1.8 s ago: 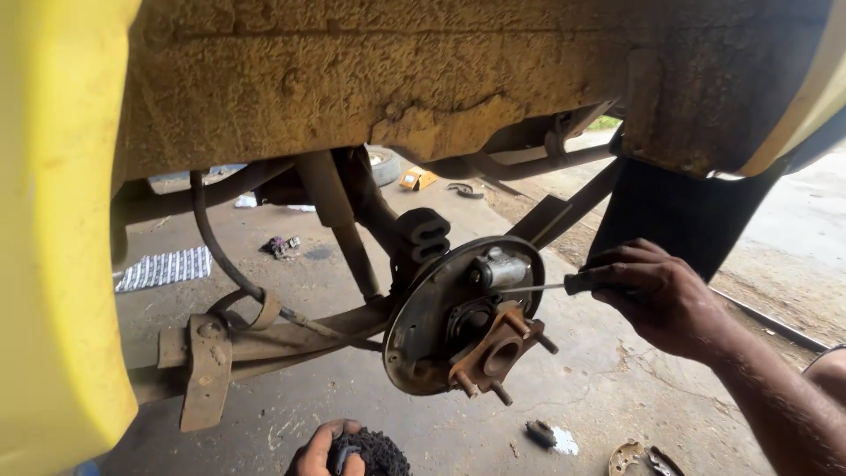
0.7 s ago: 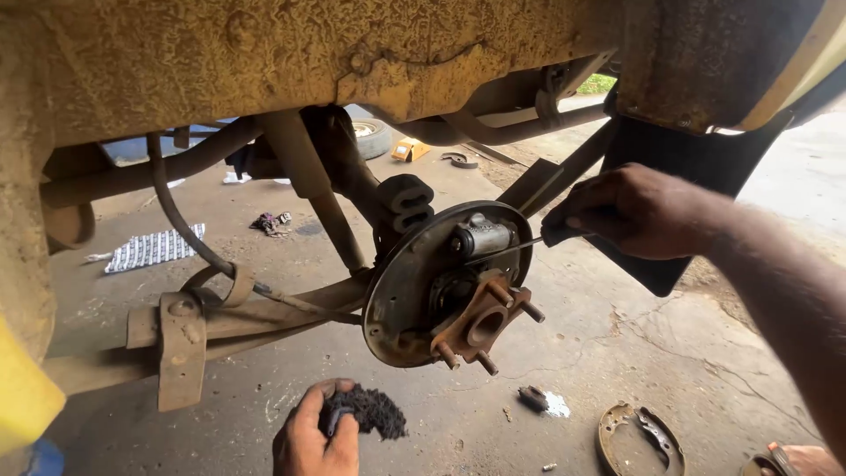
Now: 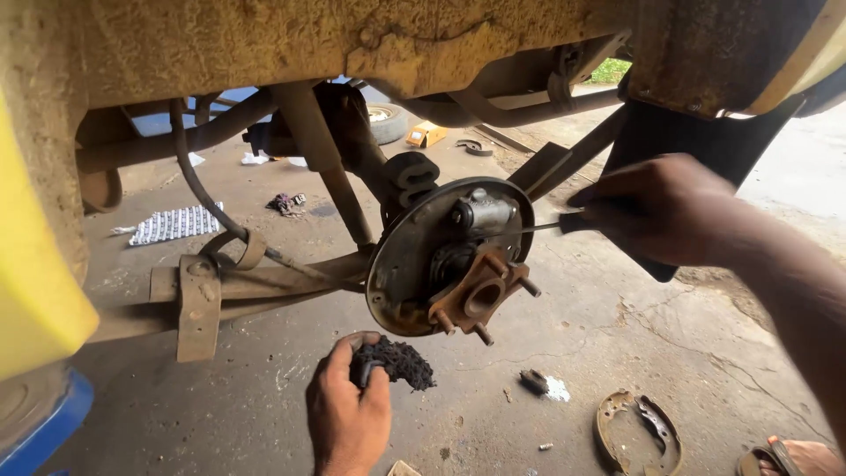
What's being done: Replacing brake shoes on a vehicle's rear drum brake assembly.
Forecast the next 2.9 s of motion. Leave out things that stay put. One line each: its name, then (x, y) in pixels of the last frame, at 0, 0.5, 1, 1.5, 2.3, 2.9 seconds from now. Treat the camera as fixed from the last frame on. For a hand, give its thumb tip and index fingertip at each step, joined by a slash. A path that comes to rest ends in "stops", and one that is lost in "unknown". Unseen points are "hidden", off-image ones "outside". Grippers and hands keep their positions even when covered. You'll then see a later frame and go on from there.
black-handled screwdriver: (562, 223) (522, 254) (536, 281) (490, 283) (423, 303) (420, 287)
black cleaning rag: (393, 364) (384, 366) (373, 368) (363, 357) (316, 376) (310, 367)
left hand: (373, 372)/(370, 346) (363, 373)/(363, 347) (350, 373)/(352, 344) (357, 368)/(339, 340) (328, 379)/(315, 354) (322, 376)/(301, 362)
right hand: (593, 217)/(587, 208) (519, 261)/(551, 286) (540, 310)/(551, 324) (504, 309)/(515, 318) (438, 315)/(407, 315) (434, 320)/(403, 316)

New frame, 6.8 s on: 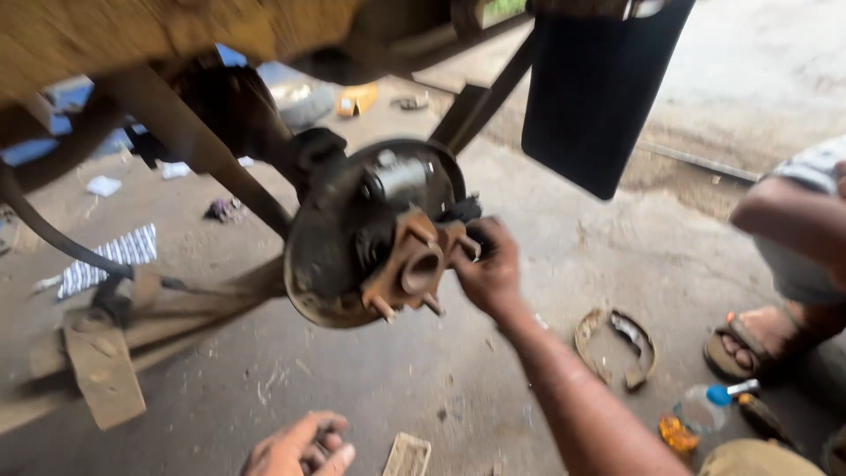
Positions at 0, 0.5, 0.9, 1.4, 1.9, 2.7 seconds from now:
black cleaning rag: (463, 216) (472, 341) (479, 443) outside stops

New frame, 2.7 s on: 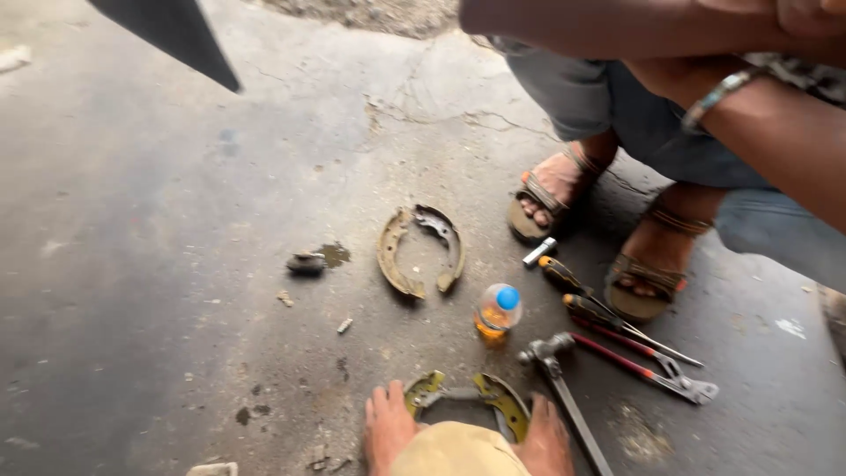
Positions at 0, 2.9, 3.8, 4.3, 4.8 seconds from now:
yellow brake shoe assembly: (465, 403) outside outside outside outside
left hand: (421, 423)/(398, 384) outside outside outside outside
right hand: (501, 440)/(540, 387) (310, 338)/(313, 320) outside outside outside

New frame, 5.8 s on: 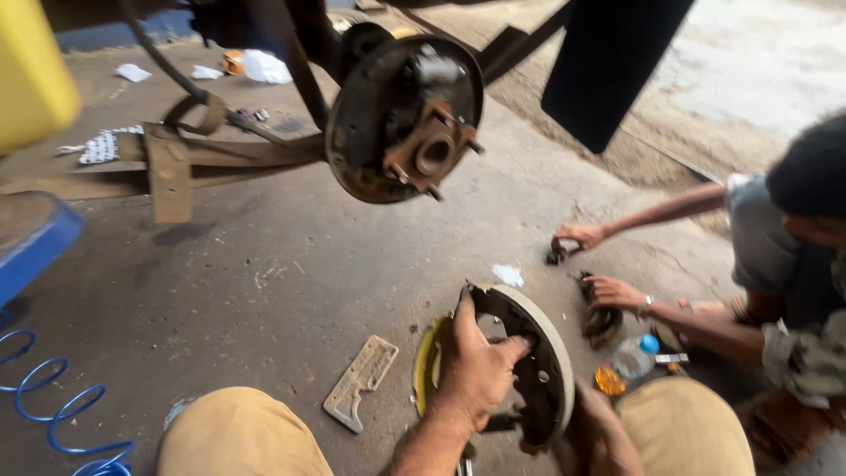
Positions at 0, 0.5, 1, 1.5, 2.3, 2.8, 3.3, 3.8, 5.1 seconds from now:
yellow brake shoe assembly: (496, 370) (503, 373) (492, 383) (509, 422) (494, 407) (495, 406) (485, 402) (446, 386) (440, 282)
left hand: (528, 336)/(484, 297) (530, 366)/(493, 308) (527, 373)/(509, 358) (526, 386)/(517, 360) (527, 401)/(526, 409) (521, 390)/(517, 406) (514, 381)/(508, 398) (492, 370)/(482, 382) (471, 274)/(462, 270)
right hand: (546, 450)/(540, 406) (540, 398)/(541, 371) (534, 398)/(539, 378) (531, 433)/(542, 410) (538, 392)/(548, 399) (538, 392)/(547, 401) (543, 387)/(548, 405) (521, 373)/(510, 390) (468, 198)/(467, 192)

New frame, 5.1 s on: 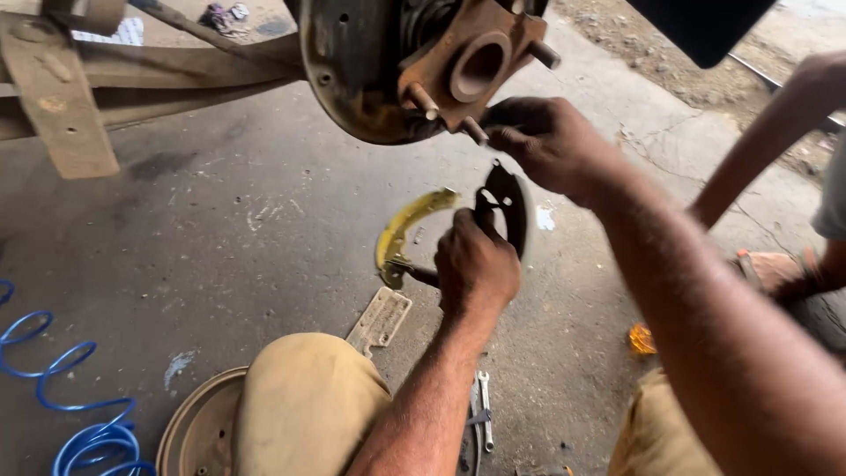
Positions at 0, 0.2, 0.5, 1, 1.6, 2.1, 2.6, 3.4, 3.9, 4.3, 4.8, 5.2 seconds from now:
yellow brake shoe assembly: (452, 238) (468, 235) (495, 235) (514, 259) (524, 264) (550, 288) (549, 304) (540, 294) (535, 313) (555, 309) (543, 313) (544, 319)
left hand: (492, 228)/(481, 222) (495, 217)/(489, 224) (524, 206)/(521, 226) (542, 224)/(538, 235) (558, 232)/(555, 245) (581, 240)/(553, 224) (565, 243)/(548, 243) (538, 233)/(521, 238) (545, 260)/(504, 246) (531, 275)/(518, 264) (529, 282)/(516, 259) (527, 274)/(518, 256)
right hand: (494, 127)/(491, 119) (545, 181)/(521, 184) (549, 237)/(548, 234) (562, 233)/(556, 234) (570, 240)/(558, 264) (582, 252)/(573, 258) (566, 262)/(561, 265) (569, 281)/(578, 246) (564, 295)/(559, 296) (562, 306)/(575, 300) (555, 304)/(569, 308) (554, 296)/(568, 291)

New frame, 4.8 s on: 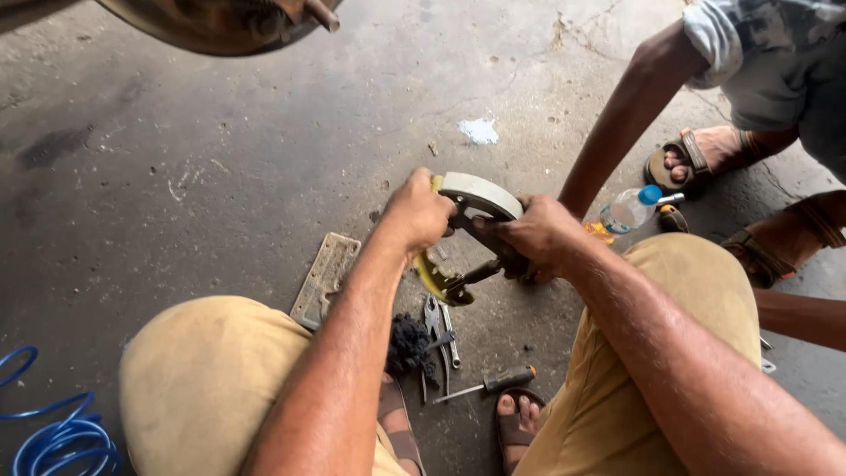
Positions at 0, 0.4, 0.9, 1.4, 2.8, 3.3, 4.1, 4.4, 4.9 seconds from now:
yellow brake shoe assembly: (471, 238) (472, 244) (455, 177) (434, 133) (358, 172) (331, 180) (325, 158) (325, 157) (315, 163)
spring-covered handbrake cable end: hidden hidden hidden hidden (281, 87) (283, 87) (293, 91) (302, 87) (315, 95)
left hand: (449, 210)/(435, 190) (445, 203)/(438, 186) (280, 98)/(267, 65) (307, 83)/(275, 48) (288, 100)/(279, 82) (296, 98)/(281, 64) (313, 99)/(296, 77) (318, 96)/(306, 80) (319, 98)/(314, 71)
right hand: (478, 227)/(498, 228) (475, 219)/(493, 211) (462, 156)/(477, 152) (448, 113)/(457, 107) (385, 168)/(406, 148) (356, 179)/(375, 180) (340, 145)/(347, 154) (340, 147)/(348, 150) (335, 149)/(335, 155)

